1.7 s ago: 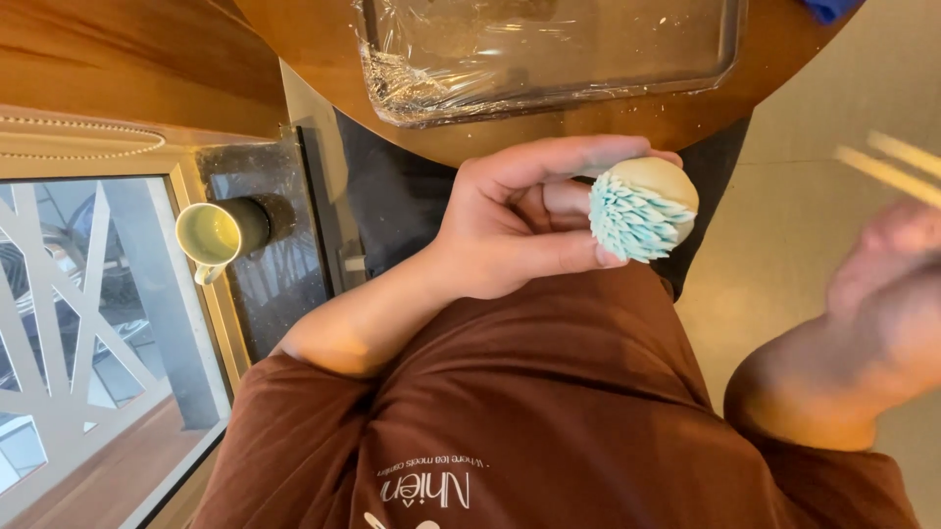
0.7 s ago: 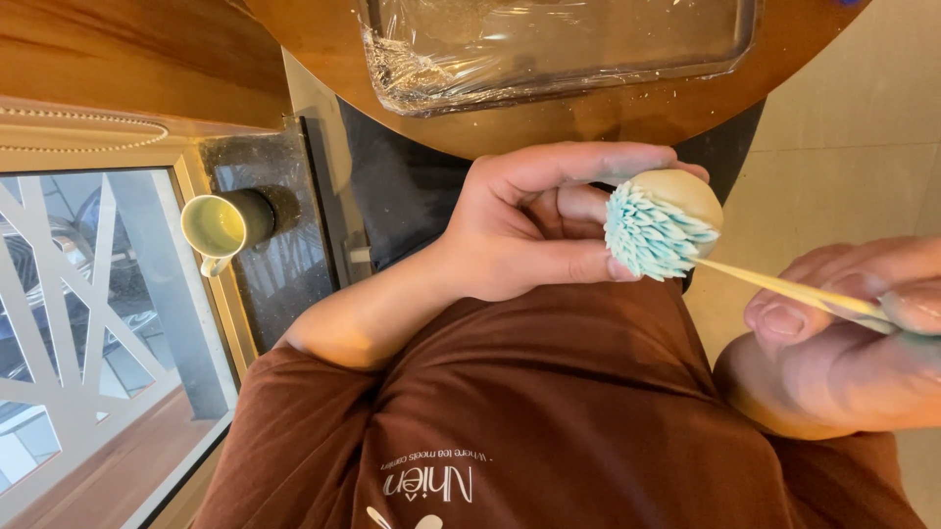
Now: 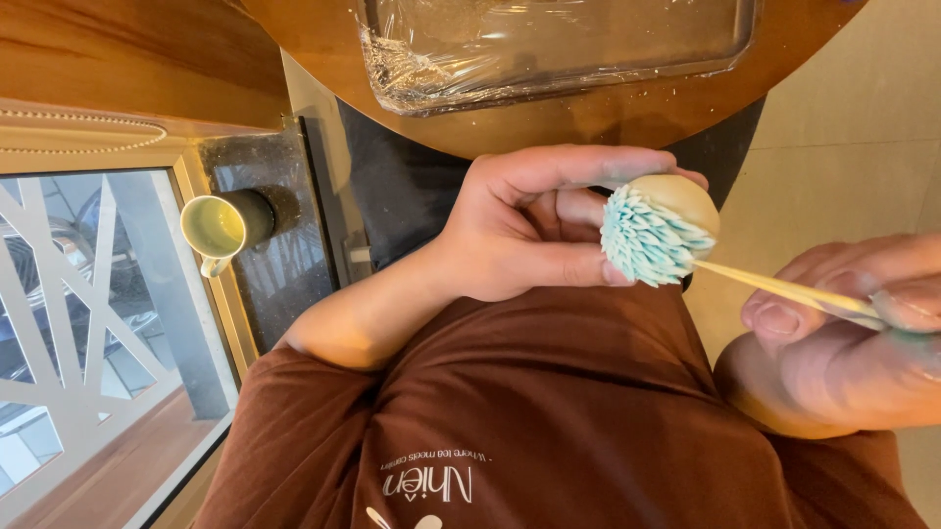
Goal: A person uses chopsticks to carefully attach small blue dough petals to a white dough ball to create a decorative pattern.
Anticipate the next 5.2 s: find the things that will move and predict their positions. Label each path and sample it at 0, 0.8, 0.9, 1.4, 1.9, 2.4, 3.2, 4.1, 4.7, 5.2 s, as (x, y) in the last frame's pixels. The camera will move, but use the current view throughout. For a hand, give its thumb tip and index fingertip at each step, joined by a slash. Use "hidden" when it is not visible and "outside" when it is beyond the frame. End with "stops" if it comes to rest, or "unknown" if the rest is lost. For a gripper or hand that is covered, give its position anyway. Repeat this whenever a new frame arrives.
white dough ball with blue petals: (660, 229) (658, 242) (659, 244) (657, 247) (656, 228) (653, 227) (660, 227) (652, 251) (650, 263) (657, 269)
pair of wooden chopsticks: (823, 300) (820, 313) (821, 313) (831, 328) (840, 309) (840, 304) (828, 293) (821, 313) (811, 325) (816, 329)
left hand: (615, 267)/(656, 156) (611, 279)/(662, 171) (612, 280)/(665, 171) (611, 284)/(658, 178) (612, 268)/(641, 164) (610, 267)/(635, 161) (618, 265)/(644, 160) (604, 286)/(653, 175) (602, 293)/(659, 187) (607, 293)/(666, 193)
right hand: (829, 300)/(879, 273) (937, 368)/(890, 306) (933, 366)/(888, 308) outside/(917, 343) (844, 343)/(881, 318) (781, 302)/(883, 289) (799, 279)/(935, 298) (774, 305)/(918, 314) (748, 321)/(849, 291) (751, 320)/(862, 300)

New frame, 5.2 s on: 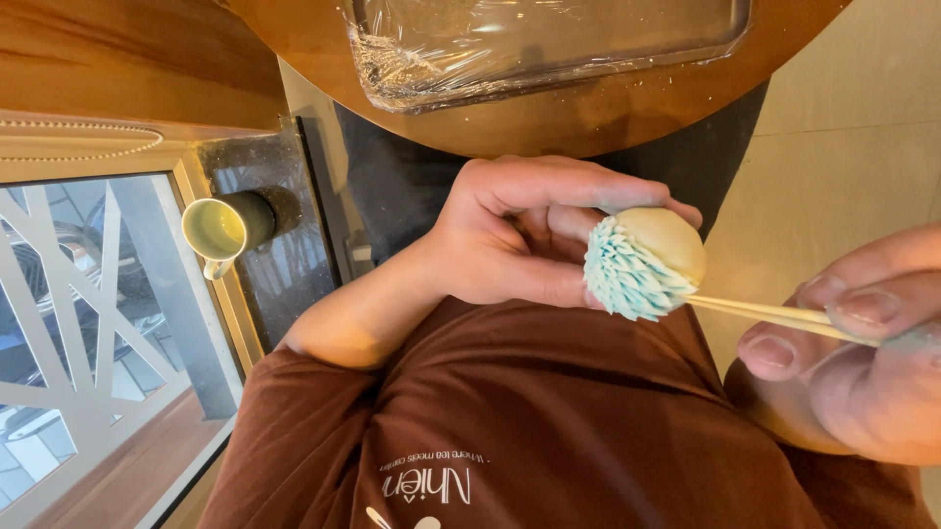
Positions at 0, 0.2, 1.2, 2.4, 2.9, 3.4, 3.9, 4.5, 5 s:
white dough ball with blue petals: (644, 263) (645, 264) (647, 259) (632, 83) (622, 9) (622, 27) (656, 155) (669, 189) (669, 192)
pair of wooden chopsticks: (813, 320) (814, 321) (825, 321) hidden hidden outside (880, 265) (856, 280) (852, 273)
left hand: (595, 288)/(652, 185) (597, 289)/(653, 190) (596, 282)/(649, 187) (607, 136)/(598, 52) (612, 77)/outside (594, 99)/outside (614, 217)/(627, 95) (619, 245)/(650, 114) (618, 250)/(656, 114)
right hand: (747, 312)/(859, 290) (748, 313)/(871, 291) (776, 313)/(875, 293) outside outside (890, 38)/(916, 24) outside/(873, 282) outside/(858, 302) outside/(868, 285)

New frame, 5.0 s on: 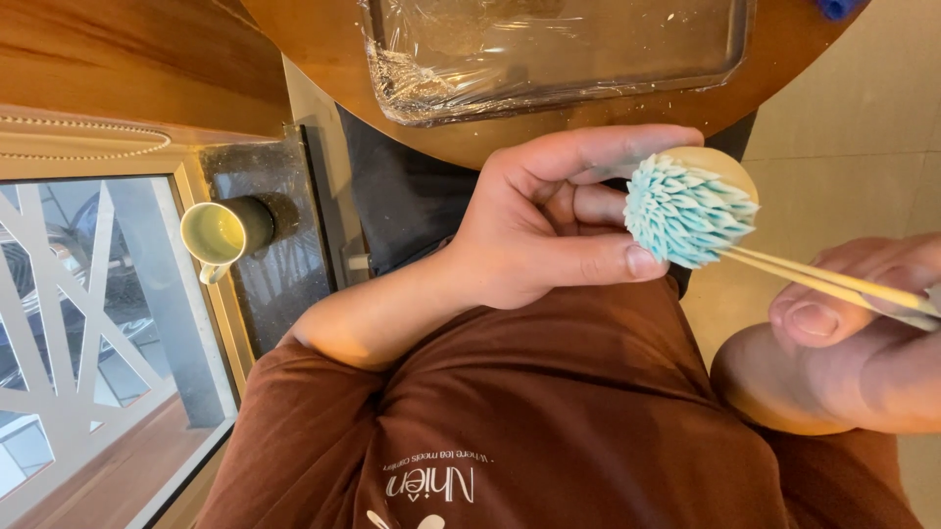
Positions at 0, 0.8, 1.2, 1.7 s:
white dough ball with blue petals: (691, 206) (692, 217) (656, 179) (698, 189)
pair of wooden chopsticks: (853, 288) (858, 296) (860, 245) (908, 247)
left hand: (641, 259)/(679, 133) (642, 267)/(675, 154) (615, 243)/(639, 122) (653, 250)/(669, 135)
right hand: outside/(868, 299) outside/(864, 305) outside/(883, 274) (808, 212)/(781, 218)

